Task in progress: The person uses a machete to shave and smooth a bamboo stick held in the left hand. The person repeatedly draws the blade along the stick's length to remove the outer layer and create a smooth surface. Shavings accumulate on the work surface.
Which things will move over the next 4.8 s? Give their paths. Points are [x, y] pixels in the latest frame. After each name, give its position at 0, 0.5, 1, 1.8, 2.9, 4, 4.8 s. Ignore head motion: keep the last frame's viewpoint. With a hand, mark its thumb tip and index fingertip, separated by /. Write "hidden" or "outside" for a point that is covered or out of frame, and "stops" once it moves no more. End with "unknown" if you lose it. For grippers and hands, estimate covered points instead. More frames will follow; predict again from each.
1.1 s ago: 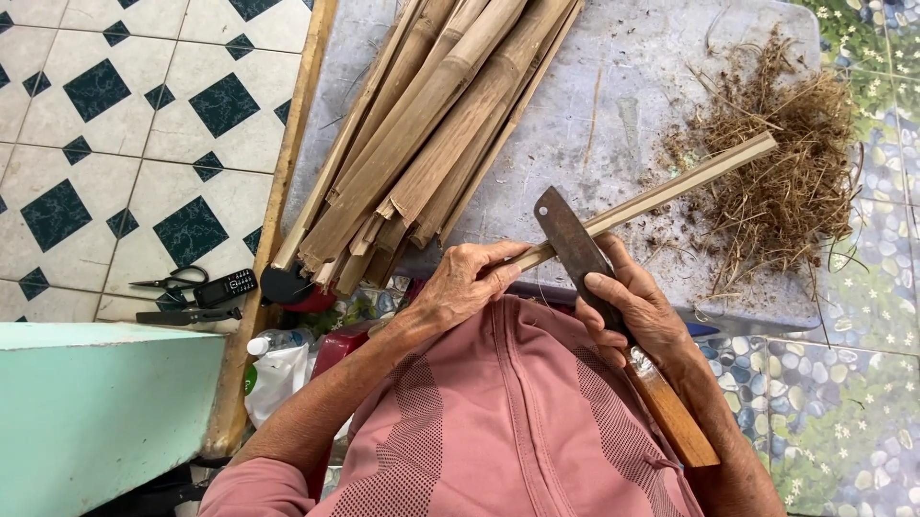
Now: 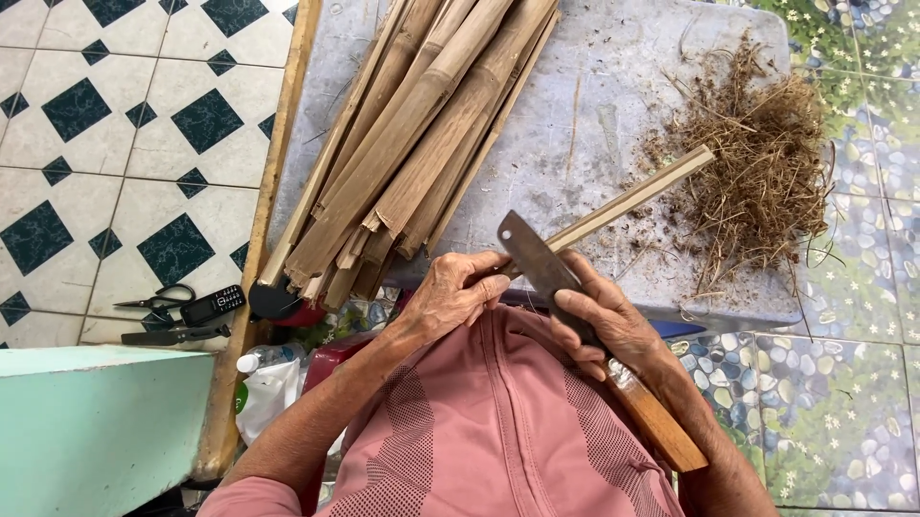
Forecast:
machete with wooden handle: [592, 339] [644, 308] [612, 324] [660, 310] [607, 333] [672, 312] [624, 344]
thin pale bamboo stick: [575, 233] [552, 241] [534, 251] [541, 255] [562, 229] [534, 235] [529, 249]
right hand: [570, 290]/[561, 240] [621, 255]/[618, 205] [580, 278]/[578, 225] [636, 258]/[633, 208] [573, 284]/[572, 228] [663, 258]/[665, 229] [594, 283]/[584, 234]

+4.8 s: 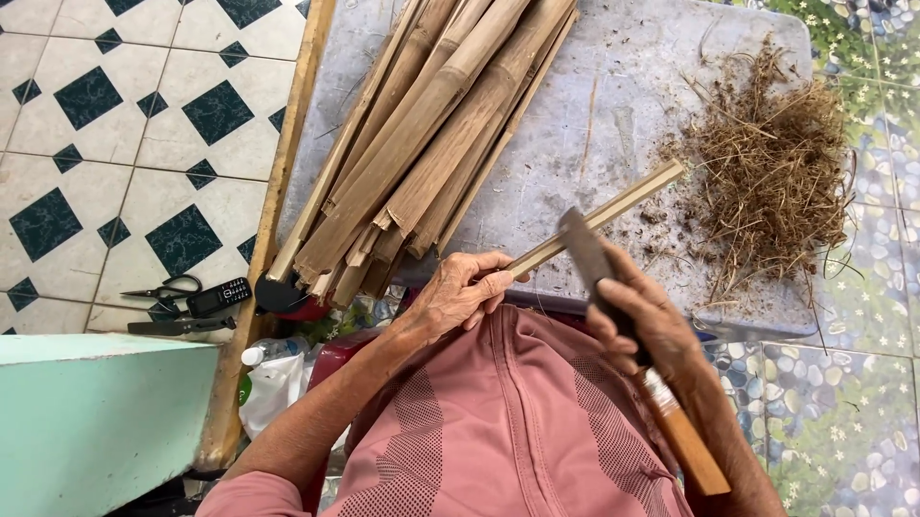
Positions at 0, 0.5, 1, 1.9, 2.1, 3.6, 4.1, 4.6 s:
machete with wooden handle: [637, 352] [652, 339] [659, 336] [691, 332] [692, 325] [663, 266] [656, 270] [656, 270]
thin pale bamboo stick: [543, 251] [546, 255] [552, 255] [559, 265] [564, 263] [523, 230] [512, 239] [517, 233]
left hand: [511, 273]/[524, 278] [512, 278]/[523, 282] [514, 279]/[525, 283] [518, 286]/[530, 291] [523, 288]/[535, 292] [504, 266]/[512, 224] stops
right hand: [608, 288]/[599, 238] [633, 270]/[630, 220] [636, 270]/[632, 223] [675, 259]/[673, 220] [682, 248]/[678, 213] [686, 197]/[681, 187] outside outside

